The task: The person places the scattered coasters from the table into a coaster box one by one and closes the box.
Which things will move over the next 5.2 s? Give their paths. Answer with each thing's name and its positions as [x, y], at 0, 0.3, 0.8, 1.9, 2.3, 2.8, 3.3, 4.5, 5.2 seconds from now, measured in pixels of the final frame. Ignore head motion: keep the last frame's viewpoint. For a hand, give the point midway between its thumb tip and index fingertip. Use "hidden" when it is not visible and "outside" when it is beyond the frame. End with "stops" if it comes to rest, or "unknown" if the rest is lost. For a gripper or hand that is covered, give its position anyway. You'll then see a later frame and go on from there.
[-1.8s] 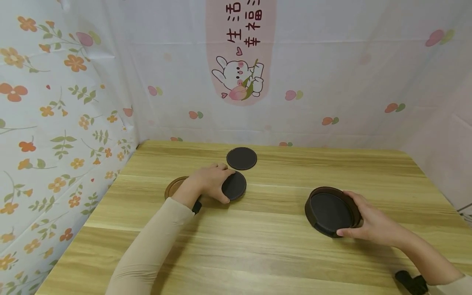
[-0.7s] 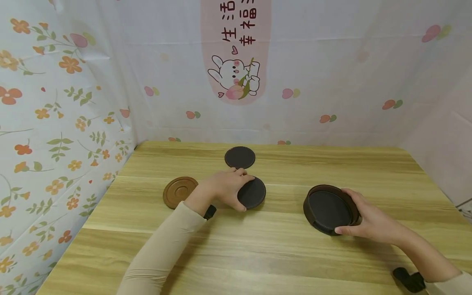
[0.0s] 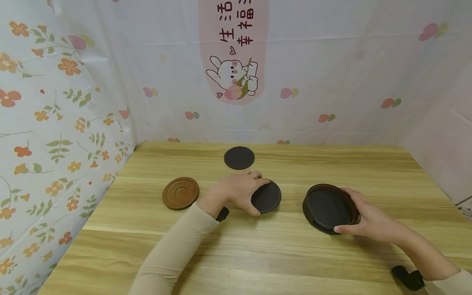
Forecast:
round black coaster: [265, 196] [273, 198] [286, 197] [321, 204] [330, 207] [335, 208] [335, 208] [331, 208] [331, 208]
left hand: [268, 198] [276, 199] [289, 199] [323, 206] [332, 210] [338, 212] [341, 211] [307, 195] [261, 172]

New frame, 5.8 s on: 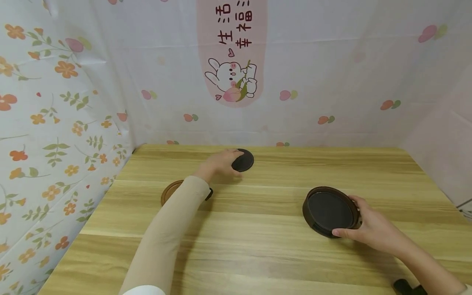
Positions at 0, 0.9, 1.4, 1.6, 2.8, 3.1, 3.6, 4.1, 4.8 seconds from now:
round black coaster: [241, 160] [241, 160] [243, 161] [242, 162] [240, 171] [240, 172] [247, 175] [256, 179] [275, 186]
left hand: [246, 165] [245, 161] [247, 161] [247, 162] [245, 170] [245, 171] [252, 175] [261, 179] [279, 186]

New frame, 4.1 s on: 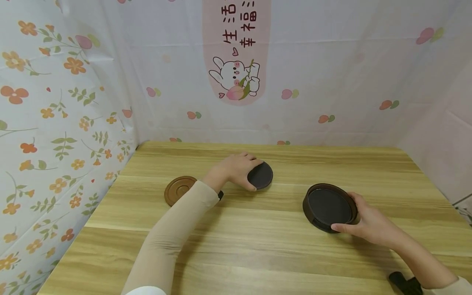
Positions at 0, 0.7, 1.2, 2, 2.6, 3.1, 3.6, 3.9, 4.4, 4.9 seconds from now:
round black coaster: [258, 175] [277, 182] [292, 184] [312, 191] [325, 200] [332, 203] [337, 207] [336, 207] [331, 206] [331, 206]
left hand: [263, 176] [281, 182] [296, 185] [317, 192] [328, 201] [335, 207] [341, 209] [340, 209] [324, 203] [292, 193]

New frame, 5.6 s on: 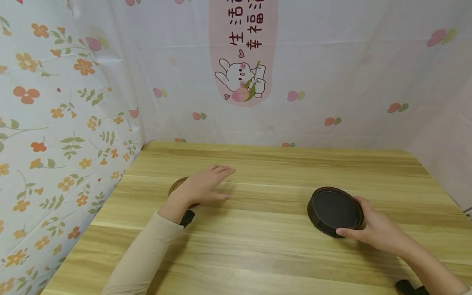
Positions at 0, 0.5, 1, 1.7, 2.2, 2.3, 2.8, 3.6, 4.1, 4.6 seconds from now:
round brown wooden lid: [178, 185] [178, 185] [188, 190] [188, 192] [188, 192] [188, 192] [194, 193] [207, 196] [218, 195] [230, 195]
left hand: [236, 184] [203, 185] [194, 190] [192, 193] [192, 194] [192, 194] [197, 194] [209, 196] [220, 196] [232, 197]

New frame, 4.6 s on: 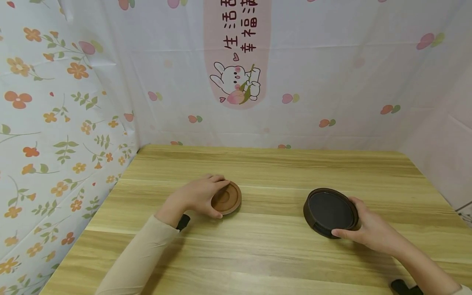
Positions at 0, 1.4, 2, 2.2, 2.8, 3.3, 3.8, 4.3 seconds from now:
round brown wooden lid: [224, 198] [276, 203] [305, 206] [312, 205] [327, 209] [335, 211] stops
left hand: [228, 199] [280, 205] [307, 208] [316, 208] [331, 212] [338, 212] stops

